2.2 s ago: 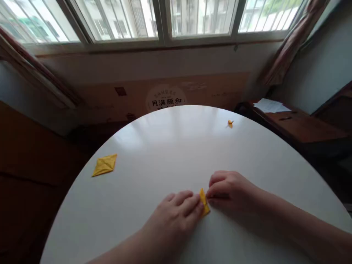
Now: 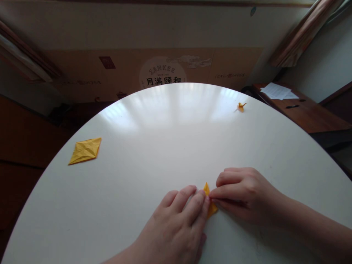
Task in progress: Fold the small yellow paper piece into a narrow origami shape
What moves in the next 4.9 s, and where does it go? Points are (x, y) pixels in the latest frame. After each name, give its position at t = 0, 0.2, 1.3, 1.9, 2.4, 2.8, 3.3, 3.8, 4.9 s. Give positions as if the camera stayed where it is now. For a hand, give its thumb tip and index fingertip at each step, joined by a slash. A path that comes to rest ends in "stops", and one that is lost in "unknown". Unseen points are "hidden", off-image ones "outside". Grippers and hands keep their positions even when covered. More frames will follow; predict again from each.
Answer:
small yellow folded origami paper: (209, 202) (209, 201) (210, 201) (209, 201) (210, 200) (206, 203) (206, 208) (205, 212) (202, 203)
left hand: (205, 230)/(210, 202) (205, 230)/(211, 203) (204, 229)/(210, 201) (205, 230)/(212, 203) (205, 228)/(212, 204) (208, 236)/(208, 224) (203, 243)/(207, 228) (201, 250)/(195, 253) (176, 170)/(172, 182)
right hand: (216, 197)/(211, 203) (219, 195)/(213, 202) (217, 193)/(213, 200) (217, 188)/(208, 190) (213, 189)/(208, 191) (212, 194)/(207, 190) (212, 203)/(200, 187) (208, 209)/(193, 176) (209, 169)/(205, 148)

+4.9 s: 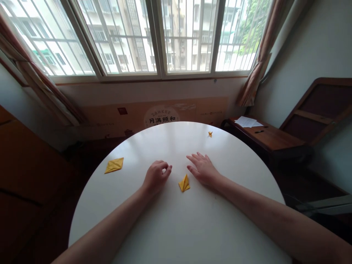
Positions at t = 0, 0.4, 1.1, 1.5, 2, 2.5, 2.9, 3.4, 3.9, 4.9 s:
small yellow folded origami paper: (184, 184) (184, 184) (184, 184) (184, 184) (184, 183) (185, 183) (184, 179) (182, 171) (184, 178) (184, 168)
left hand: (170, 166)/(168, 174) (168, 170)/(170, 170) (160, 160)/(157, 158) (162, 160)/(163, 162) (180, 179)/(180, 179) (181, 181)/(180, 182) (181, 176)/(182, 180) (181, 169)/(181, 176) (184, 173)/(183, 178) (180, 169)/(177, 173)
right hand: (188, 167)/(187, 157) (189, 167)/(190, 157) (192, 162)/(194, 158) (190, 167)/(189, 168) (188, 176)/(187, 175) (187, 175)/(187, 177) (186, 172)/(185, 175) (182, 171)/(182, 173) (180, 175)/(184, 179) (184, 168)/(187, 173)

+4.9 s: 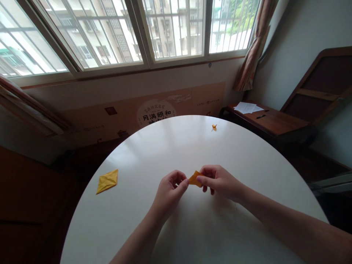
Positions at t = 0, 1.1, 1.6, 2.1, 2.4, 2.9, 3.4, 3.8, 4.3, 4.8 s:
small yellow folded origami paper: (195, 179) (197, 186) (198, 184) (193, 179) (194, 179) (198, 172) (197, 175) (198, 184) (202, 189) (202, 189)
left hand: (190, 181)/(187, 185) (187, 192)/(188, 194) (196, 187)/(194, 189) (194, 186)/(191, 192) (193, 188)/(191, 191) (189, 181)/(186, 183) (191, 180)/(189, 186) (188, 185)/(187, 189) (185, 178)/(185, 180) (194, 182)/(194, 185)
right hand: (195, 179)/(198, 183) (196, 183)/(196, 187) (196, 181)/(197, 185) (194, 184)/(194, 185) (195, 183)/(195, 186) (200, 174)/(199, 178) (198, 177)/(199, 181) (194, 184)/(192, 178) (195, 184)/(197, 185) (195, 185)/(197, 187)

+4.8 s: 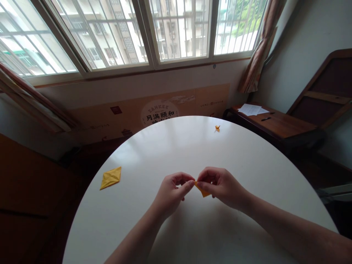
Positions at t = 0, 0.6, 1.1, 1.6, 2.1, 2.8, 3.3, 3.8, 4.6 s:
small yellow folded origami paper: (203, 189) (200, 177) (201, 186) (197, 185) (195, 191) (190, 193) (197, 194) (200, 196) (201, 198)
left hand: (196, 182)/(196, 185) (188, 173)/(187, 178) (199, 184)/(200, 184) (195, 185)/(195, 183) (194, 185)/(193, 178) (196, 183)/(192, 177) (188, 182)/(189, 179) (192, 203)/(203, 209) (196, 215)/(202, 219)
right hand: (197, 185)/(199, 187) (200, 179)/(203, 180) (200, 187)/(203, 191) (206, 175)/(200, 174) (201, 190)/(199, 191) (201, 196)/(195, 195) (202, 195)/(199, 199) (205, 201)/(201, 203) (207, 201)/(204, 203)

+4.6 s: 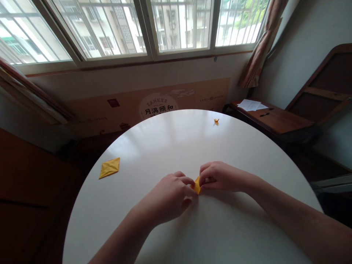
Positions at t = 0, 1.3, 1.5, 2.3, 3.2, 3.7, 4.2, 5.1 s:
left hand: (192, 201)/(197, 204) (199, 213)/(206, 208) (198, 213)/(205, 209) (197, 210)/(205, 206) (200, 207)/(206, 206) (200, 204)/(205, 210) (197, 200)/(205, 207) (201, 205)/(207, 206)
right hand: (203, 188)/(200, 190) (206, 192)/(205, 194) (205, 191)/(205, 194) (205, 189)/(207, 194) (206, 187)/(209, 193) stops

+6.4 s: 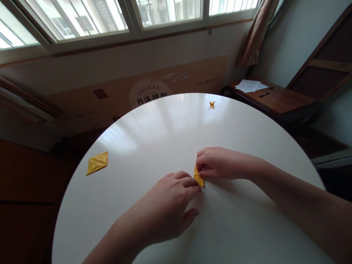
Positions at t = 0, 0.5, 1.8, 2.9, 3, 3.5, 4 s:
left hand: (197, 213)/(207, 198) (196, 208)/(207, 192) (192, 201)/(206, 190) (195, 205)/(204, 198) (195, 205)/(205, 197) (208, 205)/(206, 193) (207, 209)/(206, 193)
right hand: (202, 175)/(202, 179) (201, 176)/(201, 178) (202, 175)/(202, 178) (204, 172)/(207, 173) (207, 169)/(208, 171) (204, 174)/(204, 176) (203, 172)/(200, 177)

